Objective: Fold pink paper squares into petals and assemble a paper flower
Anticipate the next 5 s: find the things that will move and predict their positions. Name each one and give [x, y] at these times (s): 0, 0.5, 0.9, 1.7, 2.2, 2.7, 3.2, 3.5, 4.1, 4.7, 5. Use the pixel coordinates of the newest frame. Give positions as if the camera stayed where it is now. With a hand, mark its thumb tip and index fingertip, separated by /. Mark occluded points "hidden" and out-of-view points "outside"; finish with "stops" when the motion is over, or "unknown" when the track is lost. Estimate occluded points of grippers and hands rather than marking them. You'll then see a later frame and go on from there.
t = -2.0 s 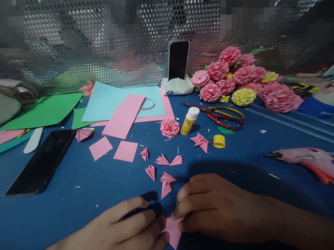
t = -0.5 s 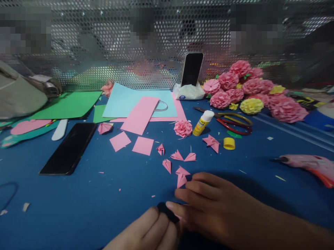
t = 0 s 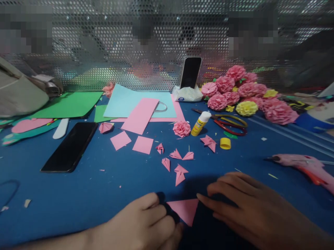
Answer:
small pink paper square: [186, 210] [185, 207] [189, 201] [189, 199] [191, 203] [189, 202] [188, 201] [188, 202] [188, 202] [190, 205] [189, 202]
left hand: [178, 224]/[179, 225] [174, 221]/[185, 209] [162, 200]/[189, 205] [160, 192]/[188, 200] [179, 199]/[187, 204] [172, 204]/[178, 201] [171, 205]/[176, 201] [171, 207]/[176, 207] [174, 205]/[179, 203] [179, 201]/[186, 201] [175, 194]/[178, 200]
right hand: [216, 205]/[201, 199] [187, 197]/[194, 203] [198, 198]/[196, 203] [197, 198]/[196, 201] [198, 195]/[198, 201] [202, 198]/[190, 200] [206, 203]/[188, 203] [203, 202]/[186, 202] [197, 202]/[186, 203] [196, 194]/[189, 195] [199, 198]/[188, 199]

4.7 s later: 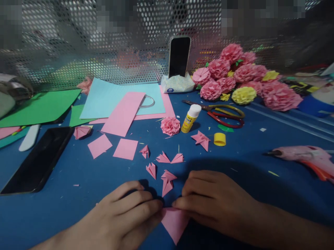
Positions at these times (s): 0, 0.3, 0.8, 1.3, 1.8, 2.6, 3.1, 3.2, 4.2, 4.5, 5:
small pink paper square: [175, 223] [172, 222] [170, 222] [169, 223] [170, 222] [167, 222] [167, 230] [165, 223] [172, 230] [175, 232] [173, 229]
left hand: [159, 224]/[171, 217] [153, 216]/[162, 216] [146, 226]/[161, 220] [145, 231]/[160, 224] [151, 236]/[171, 235] [159, 237]/[175, 230] outside/[168, 238] outside/[172, 237] outside/[175, 240] [155, 243]/[171, 233] [154, 238]/[165, 233]
right hand: [183, 207]/[175, 207] [184, 216]/[173, 214] [183, 231]/[175, 228] [185, 230]/[178, 229] [186, 232]/[174, 228] [183, 241]/[168, 224] outside/[152, 214] outside/[158, 215] [181, 212]/[193, 222] [180, 241]/[187, 228] outside/[176, 218]

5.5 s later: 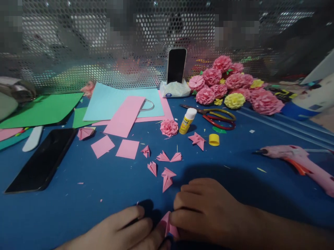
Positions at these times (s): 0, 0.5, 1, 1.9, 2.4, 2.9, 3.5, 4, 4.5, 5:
small pink paper square: [169, 225] [169, 220] [170, 220] [167, 223] [170, 221] [168, 222] [170, 223] [167, 219] [179, 221] [177, 212]
left hand: [157, 241]/[172, 241] [161, 232]/[173, 232] [156, 232]/[165, 227] [152, 239]/[167, 239] [155, 235]/[168, 232] [150, 246]/[157, 234] [150, 246]/[160, 236] outside/[167, 247] outside [163, 235]/[176, 227]
right hand: [172, 231]/[177, 221] [175, 216]/[176, 215] [170, 209]/[174, 211] [172, 214]/[174, 215] [179, 235]/[179, 226] [187, 246]/[194, 240] [185, 244]/outside [181, 225]/[179, 228] [175, 220]/[175, 218] [179, 210]/[181, 215]

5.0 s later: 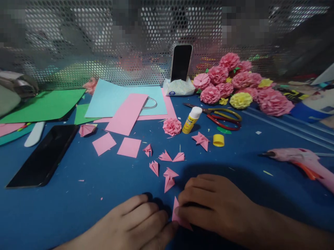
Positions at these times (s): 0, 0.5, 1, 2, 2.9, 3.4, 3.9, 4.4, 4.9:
small pink paper square: [179, 215] [177, 212] [179, 214] [180, 214] [180, 215] [181, 215] [181, 215] [182, 215] [183, 222]
left hand: [164, 238]/[178, 230] [162, 229]/[178, 224] [163, 228]/[177, 224] [163, 227]/[178, 223] [161, 226]/[174, 221] [158, 233]/[173, 224] [158, 237]/[175, 222] outside/[181, 240] [169, 221]/[178, 213]
right hand: [182, 213]/[184, 217] [190, 218]/[181, 220] [193, 221]/[182, 223] [195, 222]/[185, 225] [193, 225]/[186, 224] [201, 221]/[190, 220] [188, 207]/[187, 212] [188, 217]/[185, 218] [183, 223]/[182, 209]

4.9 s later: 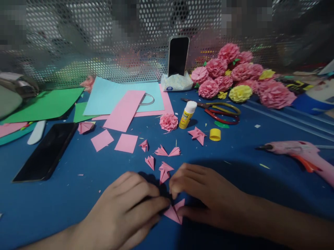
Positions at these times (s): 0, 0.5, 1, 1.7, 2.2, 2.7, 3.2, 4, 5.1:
left hand: [161, 210]/[170, 204] [178, 215]/[183, 222] [181, 206]/[178, 214] [173, 207]/[171, 214] [179, 200]/[169, 205] [178, 197]/[171, 204] [163, 228]/[177, 221] [163, 220]/[170, 209] [164, 236]/[181, 223]
right hand: [176, 213]/[175, 200] [179, 210]/[179, 213] [187, 232]/[184, 222] [192, 239]/[183, 228] [192, 233]/[183, 227] [192, 234]/[184, 228] [193, 239]/[186, 229] [196, 239]/[183, 231] [185, 208]/[181, 203]

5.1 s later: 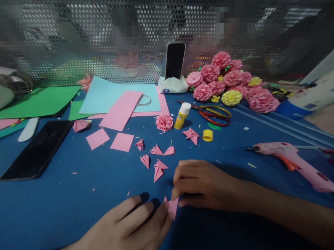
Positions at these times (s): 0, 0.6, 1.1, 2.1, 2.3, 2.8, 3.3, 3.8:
small pink paper square: [172, 207] [172, 205] [170, 208] [166, 202] stops
left hand: [157, 230]/[174, 218] [157, 218]/[173, 213] [157, 219]/[173, 215] [157, 215]/[172, 214] stops
right hand: [178, 203]/[174, 199] [175, 203]/[173, 196] [174, 205]/[175, 207] [172, 208]/[171, 207] [170, 207]/[170, 209] [172, 203]/[171, 206] [170, 201]/[172, 203] [167, 203]/[171, 205]

